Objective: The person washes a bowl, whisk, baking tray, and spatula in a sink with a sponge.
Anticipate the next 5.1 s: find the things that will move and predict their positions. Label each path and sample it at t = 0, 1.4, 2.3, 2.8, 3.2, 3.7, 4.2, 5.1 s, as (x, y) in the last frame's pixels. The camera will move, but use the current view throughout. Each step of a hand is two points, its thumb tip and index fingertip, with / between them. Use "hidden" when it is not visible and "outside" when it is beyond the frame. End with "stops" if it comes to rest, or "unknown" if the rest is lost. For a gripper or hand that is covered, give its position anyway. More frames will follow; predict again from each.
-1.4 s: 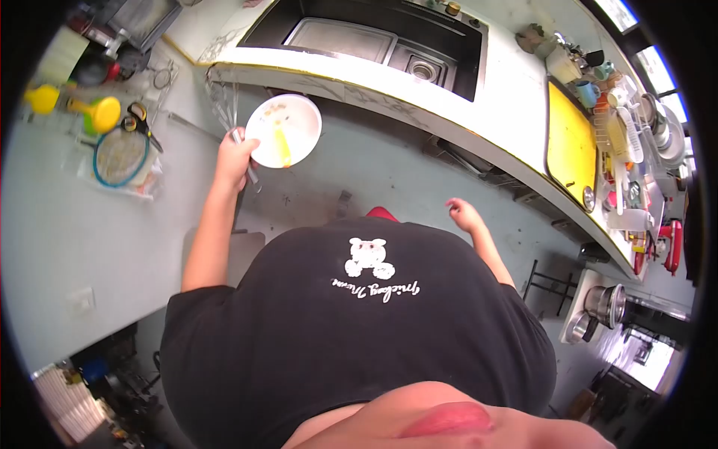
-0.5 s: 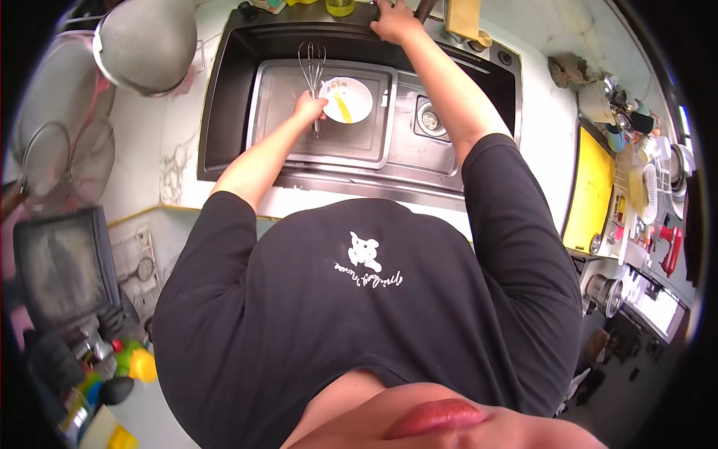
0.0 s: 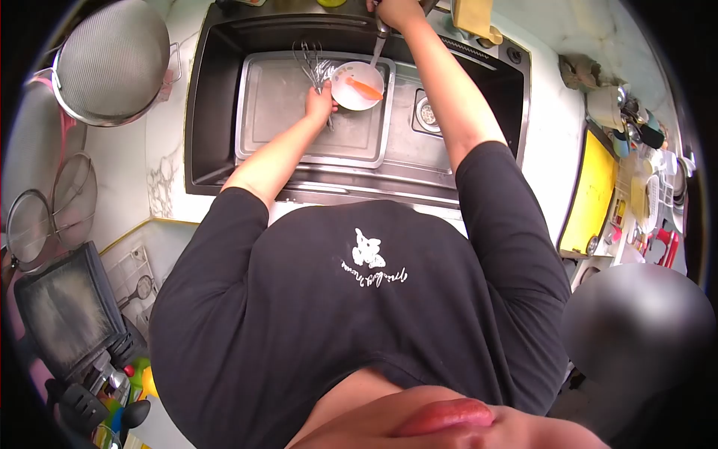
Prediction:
white bowl: (358, 86) (380, 88) stops
metal whisk: (315, 76) (393, 80) (397, 81) (398, 74) (394, 75) (395, 77) (399, 74) (384, 64)
small orange spatula: (363, 88) (401, 93) stops
left hand: (329, 79)/(328, 91) (379, 50)/(380, 54) (405, 66)/(390, 65) (401, 66)/(392, 62) (380, 58)/(375, 60) (384, 51)/(371, 53) (386, 42)/(393, 48) (373, 50)/(382, 53)
right hand: (377, 4)/(371, 3) (397, 113)/(403, 99) (409, 94)/(405, 87) (410, 90)/(407, 84) (398, 100)/(400, 96) (410, 104)/(411, 96) (405, 98)/(409, 92) (389, 87)/(393, 81)

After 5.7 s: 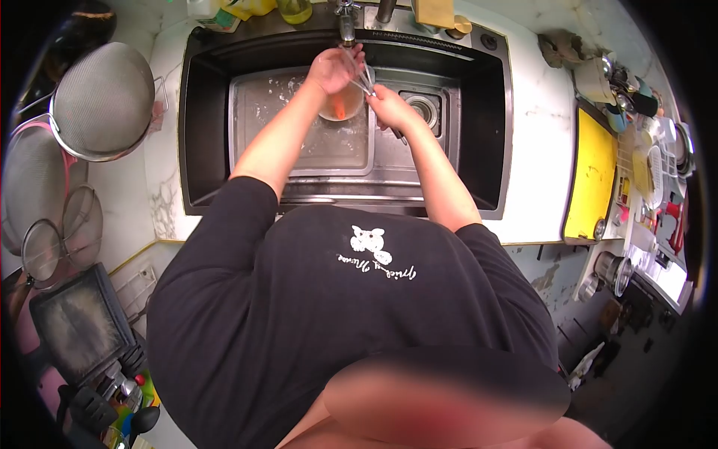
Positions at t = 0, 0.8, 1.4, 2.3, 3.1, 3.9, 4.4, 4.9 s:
white bowl: (340, 100) (340, 100) (340, 100) (340, 100) (339, 96) (326, 78) (327, 107) (329, 111)
metal whisk: (366, 85) (362, 76) (359, 62) (320, 57) (374, 135) (382, 153) (391, 161) (391, 161)
yellow sponge: (434, 12) (434, 12) (434, 12) (434, 12) (434, 12) (434, 12) (434, 12) outside
left hand: (345, 48)/(357, 42) (348, 65)/(348, 67) (355, 63)/(362, 56) (328, 62)/(331, 56) (344, 73)/(348, 73) (303, 85)/(312, 67) (308, 102)/(303, 101) (352, 93)/(342, 84)
right hand: (369, 103)/(369, 106) (364, 91)/(371, 63) (351, 71)/(362, 59) (326, 74)/(327, 49) (364, 131)/(379, 121) (377, 140)/(378, 134) (380, 114)/(386, 92) (416, 11)/outside

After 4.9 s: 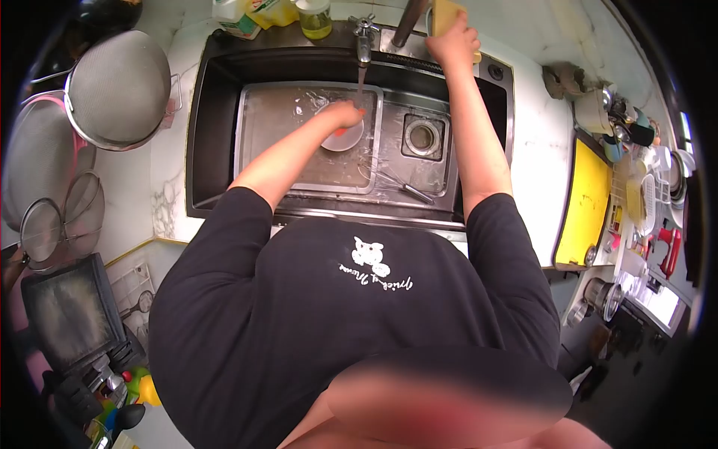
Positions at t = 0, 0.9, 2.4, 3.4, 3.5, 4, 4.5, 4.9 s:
white bowl: (342, 132) (342, 132) (342, 132) (342, 132) (342, 132) (342, 132) (339, 127) (298, 116)
small orange spatula: (341, 131) (339, 127) (339, 127) (339, 127) (339, 127) (355, 120) (366, 118) (324, 96)
yellow sponge: (447, 18) (288, 29) (291, 38) (347, 89) (324, 103) (289, 133) (275, 141) (283, 137)
left hand: (361, 113)/(352, 103) (260, 19)/(286, 7) (261, 27)/(291, 19) (350, 72)/(356, 77) (325, 85)/(327, 91) (286, 105)/(288, 114) (275, 113)/(280, 124) (294, 129)/(286, 115)
right hand: (431, 39)/(464, 19) (302, 1)/outside (295, 7)/outside (354, 25)/(358, 22) (357, 43)/(367, 25) (342, 134)/(348, 132) (356, 131)/(363, 125) (325, 121)/(325, 120)

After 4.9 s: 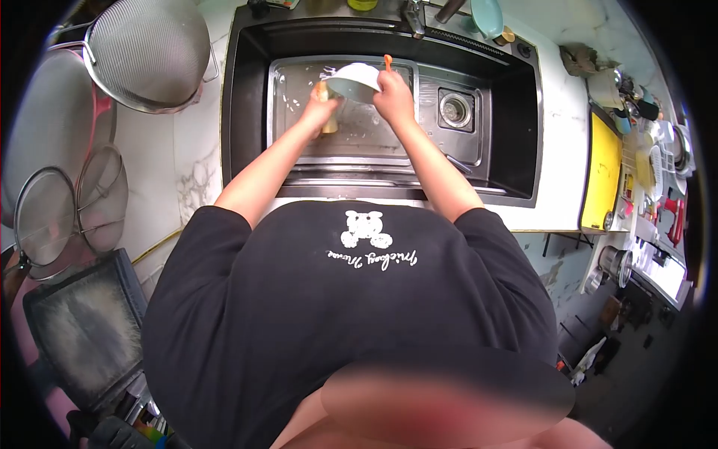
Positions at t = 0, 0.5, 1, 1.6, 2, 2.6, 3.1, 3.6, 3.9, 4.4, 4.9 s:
white bowl: (355, 83) (397, 92) (462, 108) (537, 134) (557, 145) (562, 143) (560, 140) (544, 134) (539, 128) (540, 133) (562, 150)
small orange spatula: (388, 63) (454, 95) (509, 114) (571, 134) (588, 146) (596, 143) (596, 141) (582, 134) (574, 122) (568, 111) (582, 142)
yellow sponge: (326, 109) (365, 95) (445, 123) (508, 125) (540, 152) (558, 146) (563, 146) (538, 140) (509, 86) (501, 117) (494, 139)
left hand: (342, 99)/(329, 86) (362, 86)/(359, 72) (441, 122)/(441, 102) (508, 127)/(501, 108) (550, 149)/(545, 134) (558, 148)/(564, 125) (559, 158)/(566, 131) (548, 143)/(539, 131) (515, 91)/(502, 71) (540, 115)/(545, 120) (505, 135)/(498, 133)
right hand: (382, 90)/(383, 87) (414, 108)/(425, 95) (466, 125)/(479, 115) (532, 141)/(542, 134) (555, 153)/(563, 142) (563, 153)/(570, 139) (564, 150)/(570, 137) (550, 145)/(557, 134) (554, 135)/(555, 123) (552, 128)/(555, 116) (577, 154)/(577, 140)

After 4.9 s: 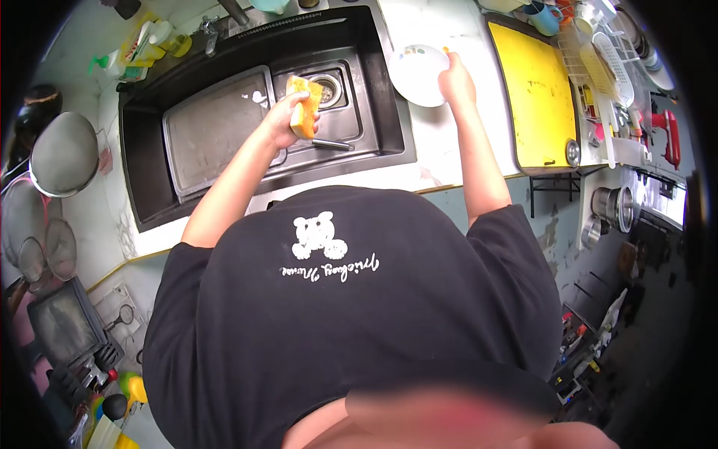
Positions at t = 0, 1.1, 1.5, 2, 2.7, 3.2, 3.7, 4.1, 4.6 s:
metal whisk: (314, 143) (314, 143) (314, 143) (314, 143) (241, 84) (255, 114) (241, 121) (232, 85) (228, 62)
small orange spatula: (447, 52) (302, 95) (314, 93) (431, 84) stops
yellow sponge: (303, 107) (292, 81) (300, 88) (247, 138) (223, 126) (195, 106) (189, 106) (207, 105) (229, 121)
left hand: (309, 96)/(314, 96) (302, 81)/(300, 76) (312, 86)/(315, 85) (270, 149)/(271, 141) (171, 101)/(198, 109) (218, 102)/(209, 107) (199, 100)/(201, 101) (167, 85)/(189, 74) (210, 82)/(235, 82)
right hand: (452, 71)/(450, 56) (308, 98)/(308, 99) (316, 101)/(324, 99) (438, 88)/(440, 71) (248, 124)/(256, 114) (259, 120)/(252, 113) (240, 141)/(242, 132) (232, 127)/(226, 114) (220, 108)/(223, 95)

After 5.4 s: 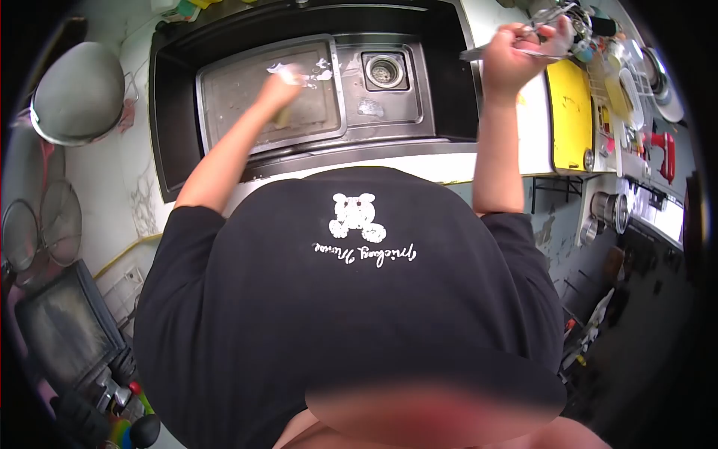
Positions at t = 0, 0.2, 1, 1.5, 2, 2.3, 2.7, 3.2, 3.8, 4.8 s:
metal whisk: (527, 39) (536, 31) (485, 37) (485, 40) (484, 39) (491, 52) stops
yellow sponge: (284, 99) (207, 153) (206, 158) (180, 162) (174, 160) (146, 170) (173, 204) (201, 204) (213, 210) (254, 44)
metal baking tray: (269, 95) (270, 97) (274, 100) (264, 91) (242, 90) (219, 91) (257, 97) (297, 92) (295, 86) (295, 81)
left hand: (304, 79)/(299, 72) (216, 130)/(213, 132) (211, 142)/(212, 141) (193, 132)/(191, 128) (182, 106)/(181, 87) (144, 108)/(147, 89) (159, 154)/(162, 140) (215, 171)/(215, 160) (223, 170)/(215, 167) (263, 36)/(250, 48)
right hand: (509, 29)/(557, 22) (523, 44)/(533, 24) (488, 56)/(497, 39) (492, 58)/(502, 41) (495, 54)/(511, 38) (443, 51)/(456, 29) (356, 93)/(368, 80) (399, 80)/(409, 77) (391, 55)/(400, 46) (389, 57)/(391, 34)

